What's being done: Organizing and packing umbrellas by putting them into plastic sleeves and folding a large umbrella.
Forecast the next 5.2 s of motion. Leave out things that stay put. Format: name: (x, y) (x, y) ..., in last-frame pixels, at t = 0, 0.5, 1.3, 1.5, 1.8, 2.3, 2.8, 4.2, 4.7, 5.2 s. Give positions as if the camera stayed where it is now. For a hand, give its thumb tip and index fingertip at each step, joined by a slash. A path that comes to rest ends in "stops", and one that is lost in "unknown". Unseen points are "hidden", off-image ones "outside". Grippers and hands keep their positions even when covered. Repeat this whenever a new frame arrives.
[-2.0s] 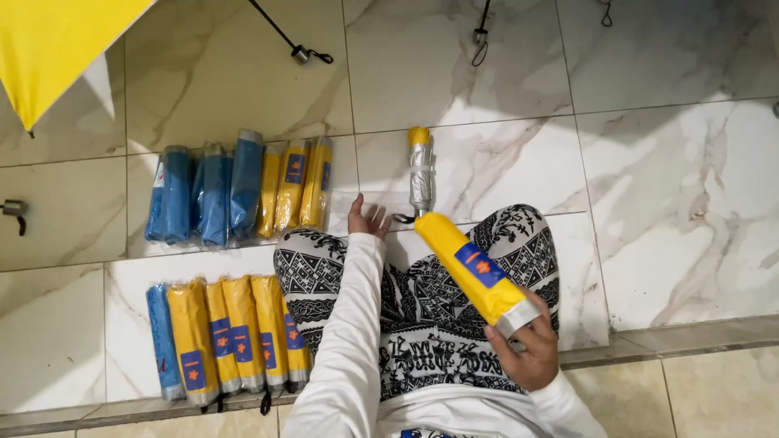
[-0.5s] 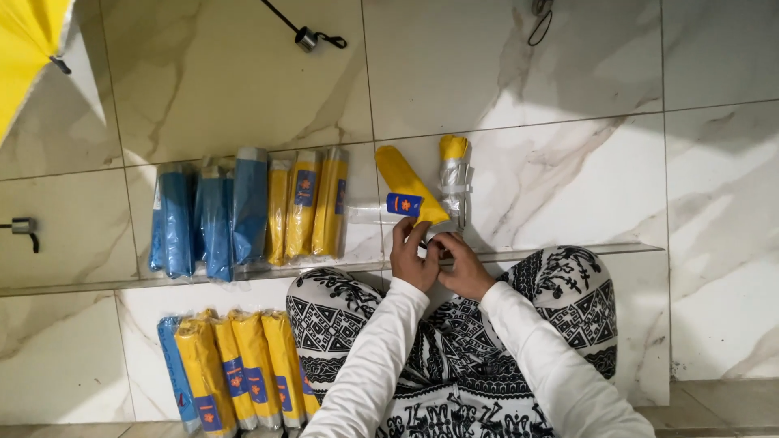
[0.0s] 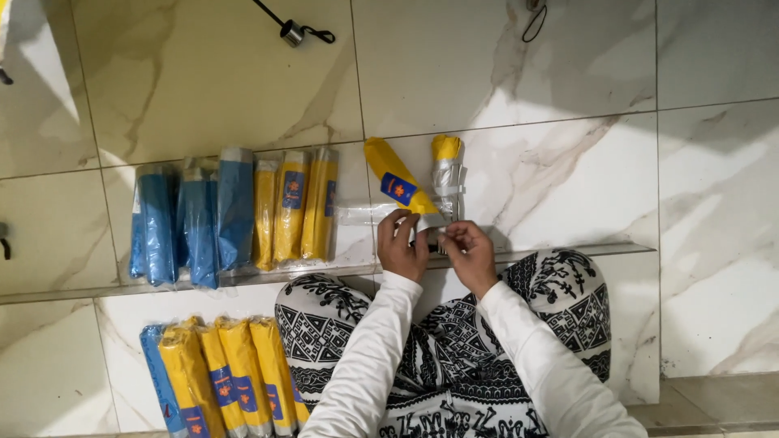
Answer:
yellow fabric umbrella cover with blue label: (399, 185) (401, 187) (400, 209) (416, 234) (429, 264) (426, 292) (435, 297) (495, 311) (485, 324) (485, 328)
folded yellow and silver umbrella: (448, 180) (448, 185) (520, 251) (512, 292) (494, 322) (484, 332) (499, 373) (499, 418) stops
left hand: (420, 226)/(417, 216) (415, 230)/(417, 221) (397, 246)/(396, 220) (411, 262)/(417, 247) (415, 287)/(419, 283) (446, 321)/(446, 327) (457, 310)/(461, 313) (487, 371)/(486, 350) (488, 388)/(480, 366) (481, 393)/(484, 375)
right hand: (441, 237)/(446, 229) (436, 238)/(465, 193) (489, 321)/(513, 274) (511, 315)/(487, 319) (490, 343)/(483, 323) (485, 343)/(472, 323) (509, 378)/(487, 372) outside/(475, 395) (498, 434)/(485, 370) (500, 423)/(491, 367)

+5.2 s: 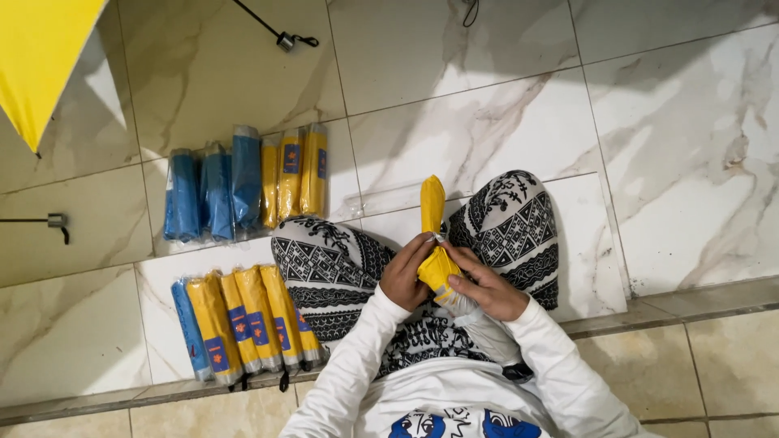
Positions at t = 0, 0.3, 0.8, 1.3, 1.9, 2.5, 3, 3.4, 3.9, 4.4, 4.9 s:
yellow fabric umbrella cover with blue label: (432, 207) (439, 220) (441, 217) (442, 219) (434, 219) (433, 206) (438, 198) (428, 196) (420, 194) (425, 188) (427, 185)
folded yellow and silver umbrella: (465, 304) (469, 304) (470, 297) (473, 296) (472, 292) (470, 280) (468, 279) (470, 278) (472, 282) (477, 300) (470, 305)
left hand: (438, 265)/(432, 238) (430, 261)/(437, 235) (428, 264)/(434, 239) (428, 253)/(433, 244) (440, 255)/(439, 249) (433, 250)/(436, 249) (438, 244)/(443, 240) (442, 251)/(446, 248) (446, 257)/(449, 255) (443, 251)/(441, 252) (461, 239)/(437, 218)
right hand: (452, 280)/(443, 243) (452, 275)/(442, 242) (458, 274)/(452, 239) (461, 276)/(456, 240) (461, 276)/(454, 252) (459, 264)/(451, 246) (457, 264)/(444, 244) (462, 260)/(455, 242) (460, 259)/(459, 239) (461, 260)/(465, 238) (453, 257)/(477, 223)

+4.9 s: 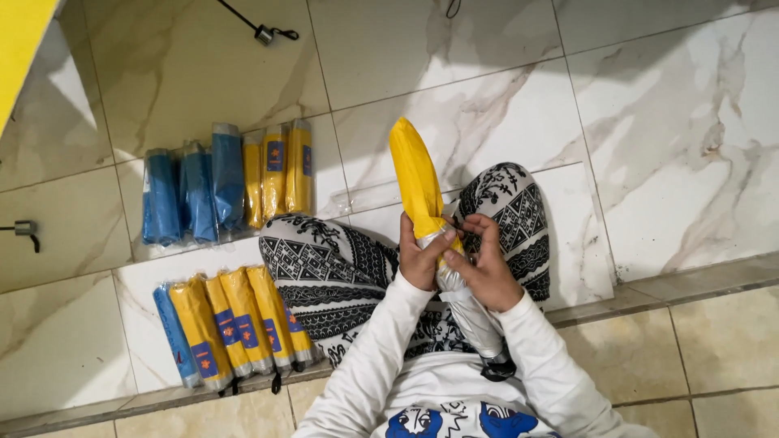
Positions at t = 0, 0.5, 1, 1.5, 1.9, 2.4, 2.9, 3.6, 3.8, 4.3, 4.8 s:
yellow fabric umbrella cover with blue label: (416, 179) (403, 173) (383, 171) (387, 172) (379, 174) (390, 172) (380, 175) (383, 180) (364, 183) (353, 184) (371, 198)
folded yellow and silver umbrella: (463, 298) (453, 283) (446, 285) (443, 270) (436, 262) (444, 279) (437, 267) (438, 273) (424, 257) (409, 239) (394, 221)
left hand: (452, 232)/(428, 212) (425, 221)/(416, 204) (434, 236)/(429, 223) (418, 214)/(423, 211) (415, 202)/(413, 206) (425, 220)/(430, 218) (432, 226)/(429, 219) (432, 246)/(434, 226) (405, 224)/(419, 214) (418, 225)/(420, 215) (436, 238)/(433, 225)
right hand: (444, 251)/(468, 216) (443, 286)/(447, 245) (435, 292)/(432, 254) (434, 277)/(446, 240) (435, 278)/(442, 243) (439, 280)/(433, 252) (429, 287)/(437, 247) (448, 287)/(434, 259) (427, 296)/(441, 247) (435, 284)/(450, 251) (436, 275)/(453, 254)

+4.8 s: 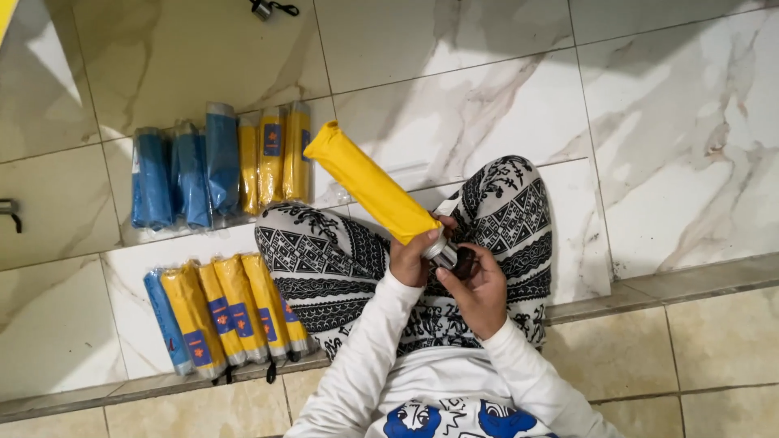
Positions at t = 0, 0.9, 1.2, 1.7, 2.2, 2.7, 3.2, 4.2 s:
yellow fabric umbrella cover with blue label: (374, 189) (372, 203) (381, 206) (382, 210) (391, 218) (404, 232) (410, 238) (419, 248)
folded yellow and silver umbrella: (397, 213) (384, 216) (386, 211) (382, 210) (391, 218) (404, 232) (410, 238) (419, 248)
left hand: (440, 232)/(437, 218) (392, 192)/(378, 189) (403, 202)/(391, 200) (411, 213)/(402, 206) (402, 199)/(390, 197) (419, 227)/(414, 221) (425, 241)/(419, 236) (441, 257)/(431, 244)
right hand: (440, 270)/(457, 249) (429, 275)/(445, 262) (433, 268)/(444, 253) (441, 262)/(444, 266) (443, 274)/(451, 282) (445, 273)/(447, 243) (426, 277)/(431, 238) (446, 267)/(437, 242)

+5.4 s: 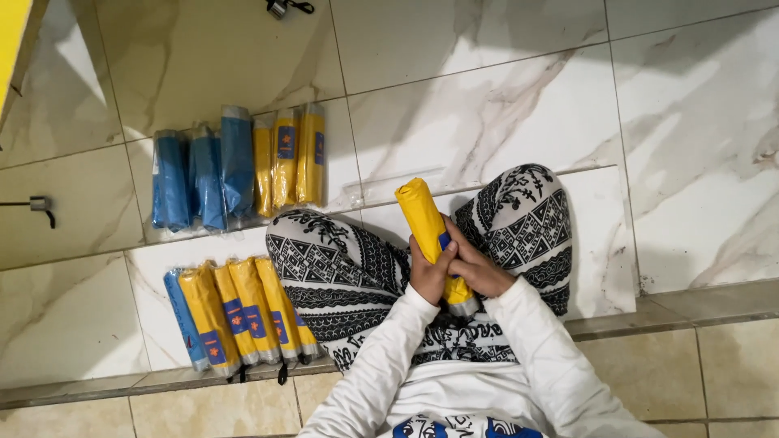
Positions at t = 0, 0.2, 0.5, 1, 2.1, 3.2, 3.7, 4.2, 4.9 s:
yellow fabric umbrella cover with blue label: (435, 245) (435, 227) (456, 203) (458, 165) (402, 238) (473, 307) (459, 312) (458, 301) (443, 283)
folded yellow and silver umbrella: (435, 245) (435, 227) (456, 203) (458, 165) (402, 238) (473, 307) (459, 312) (458, 301) (443, 283)
clear plastic sleeve: (392, 185) (392, 185) (392, 185) (392, 185) (408, 176) (366, 211) (370, 201) (364, 193) (369, 204)
left hand: (455, 243)/(435, 232) (440, 219)/(423, 208) (465, 221)/(443, 194) (392, 185)/(375, 196) (380, 178)/(409, 184) (363, 215)/(361, 180) (393, 243)/(379, 191) (425, 276)/(412, 218) (475, 287)/(457, 251)
right hand: (450, 268)/(438, 216) (440, 249)/(435, 198) (440, 215)/(447, 196) (439, 166)/(452, 163) (416, 261)/(402, 218) (481, 335)/(489, 290) (475, 329)/(476, 292) (472, 316)/(473, 281) (457, 316)/(485, 256)

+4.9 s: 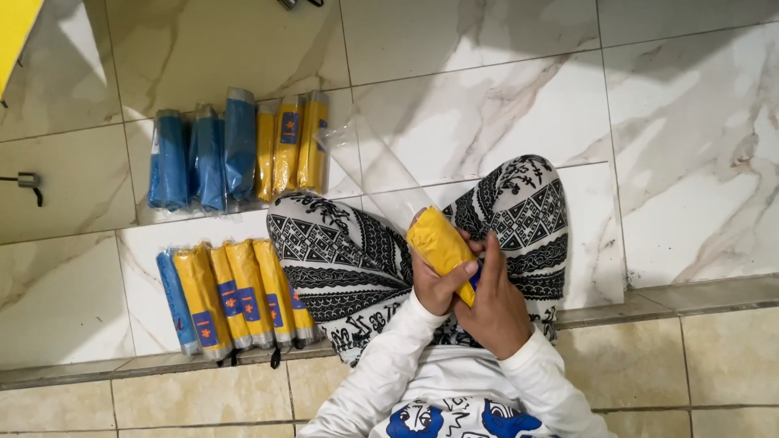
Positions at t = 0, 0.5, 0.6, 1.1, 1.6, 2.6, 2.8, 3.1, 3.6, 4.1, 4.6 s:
yellow fabric umbrella cover with blue label: (449, 260) (444, 266) (441, 267) (447, 262) (441, 266) (445, 262) (443, 257) (446, 256) (439, 254) (436, 248) (434, 245)
folded yellow and silver umbrella: (449, 260) (444, 266) (441, 267) (447, 262) (441, 266) (445, 262) (443, 257) (446, 256) (439, 254) (436, 248) (434, 245)
clear plastic sleeve: (380, 180) (381, 185) (381, 186) (396, 187) (383, 195) (405, 195) (404, 194) (410, 199) (410, 212) stops
left hand: (481, 263)/(463, 229) (455, 258)/(443, 237) (453, 257)/(443, 237) (469, 272)/(460, 244) (452, 257)/(434, 235) (453, 256)/(449, 236) (454, 257)/(451, 239) (450, 258)/(458, 237) (445, 245)/(445, 234) (439, 230)/(453, 228) (440, 234)/(446, 229)
right hand: (461, 294)/(492, 233) (452, 315)/(474, 256) (452, 322)/(470, 264) (442, 302)/(477, 244) (449, 313)/(464, 261) (463, 305)/(461, 266) (461, 301)/(460, 261) (459, 301)/(464, 267) (448, 299)/(468, 271) (450, 306)/(455, 267) (448, 304)/(447, 280)

